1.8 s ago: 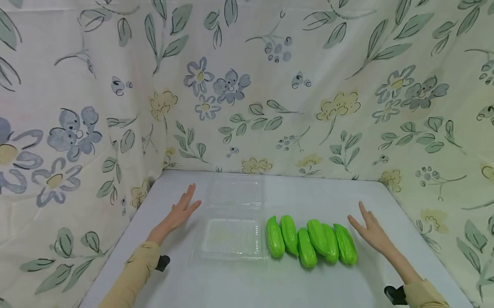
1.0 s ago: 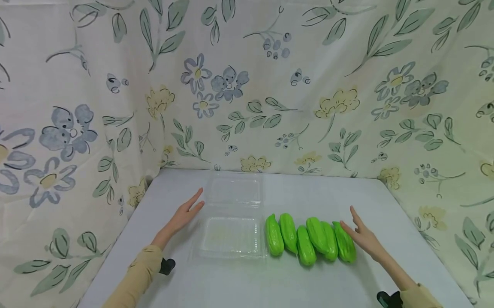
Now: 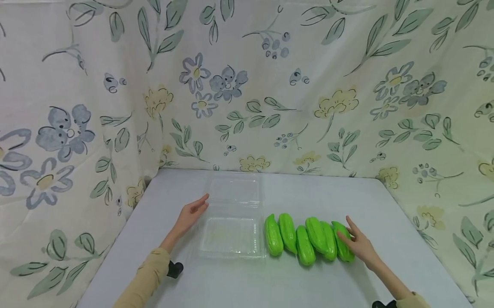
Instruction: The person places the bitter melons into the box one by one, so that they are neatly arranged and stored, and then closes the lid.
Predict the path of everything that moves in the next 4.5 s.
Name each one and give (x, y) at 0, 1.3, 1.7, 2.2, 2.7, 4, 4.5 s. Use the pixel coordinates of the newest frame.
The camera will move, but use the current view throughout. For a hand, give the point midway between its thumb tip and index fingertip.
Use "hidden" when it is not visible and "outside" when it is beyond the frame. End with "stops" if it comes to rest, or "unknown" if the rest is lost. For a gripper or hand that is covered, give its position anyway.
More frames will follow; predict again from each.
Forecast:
green bitter melon: (343, 242) (342, 241) (343, 240) (346, 236) (347, 230) (334, 220) (322, 216)
right hand: (344, 226) (343, 232) (344, 230) (347, 227) (350, 222) (339, 211) (326, 208)

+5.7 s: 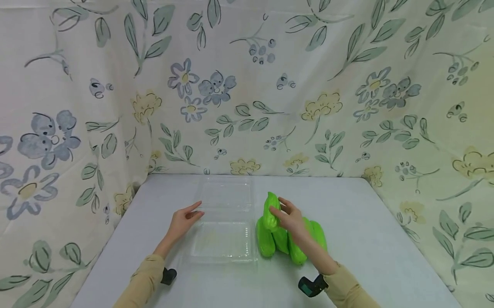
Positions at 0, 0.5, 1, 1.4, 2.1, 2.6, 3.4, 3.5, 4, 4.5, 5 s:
green bitter melon: (271, 211) (256, 213) (247, 216) (238, 219) (225, 226) (217, 230) (208, 234) (207, 234) (204, 235) (200, 237) (200, 237)
right hand: (274, 204) (260, 205) (250, 207) (240, 211) (226, 218) (218, 221) (207, 226) (206, 226) (202, 226) (202, 231) (202, 232)

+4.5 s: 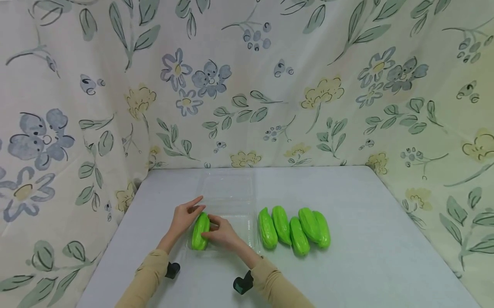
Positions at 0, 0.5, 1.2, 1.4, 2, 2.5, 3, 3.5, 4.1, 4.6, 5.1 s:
right hand: (203, 226) (202, 226) (202, 227) (202, 227) (206, 224) (212, 223) (217, 221) (225, 219) (237, 217) (252, 211) (270, 205)

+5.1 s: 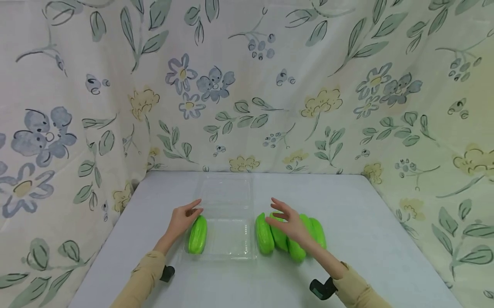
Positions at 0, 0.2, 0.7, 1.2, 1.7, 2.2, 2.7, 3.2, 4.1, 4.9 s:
right hand: (269, 209) (276, 207) (293, 202) (309, 198) (322, 199) (324, 209) (320, 220) (317, 225) stops

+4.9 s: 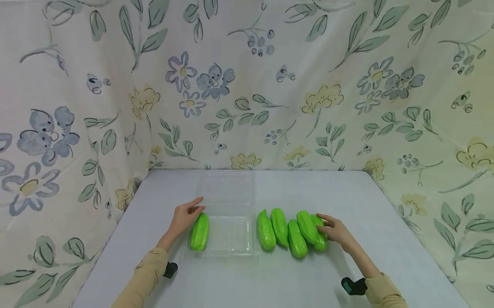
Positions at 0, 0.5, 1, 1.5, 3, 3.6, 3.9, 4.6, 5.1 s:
green bitter melon: (319, 234) (324, 232) (330, 231) (332, 229) (327, 221) (318, 218) (313, 216) (299, 213) (286, 212)
right hand: (317, 222) (323, 221) (330, 221) (333, 218) (331, 210) (322, 206) (316, 205) (303, 202) (289, 200)

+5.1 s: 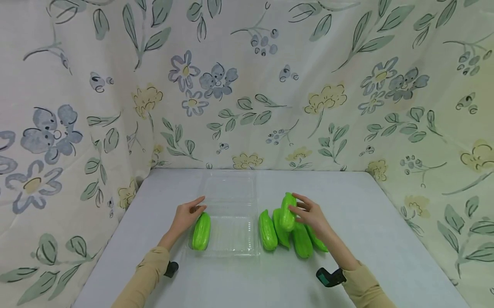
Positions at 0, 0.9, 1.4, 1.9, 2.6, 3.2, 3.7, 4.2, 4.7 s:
green bitter melon: (288, 212) (267, 214) (257, 214) (250, 216) (240, 220) (230, 223) (226, 227) (222, 230) (220, 231)
right hand: (291, 201) (269, 202) (259, 203) (252, 205) (240, 208) (231, 213) (225, 216) (220, 219) (217, 220)

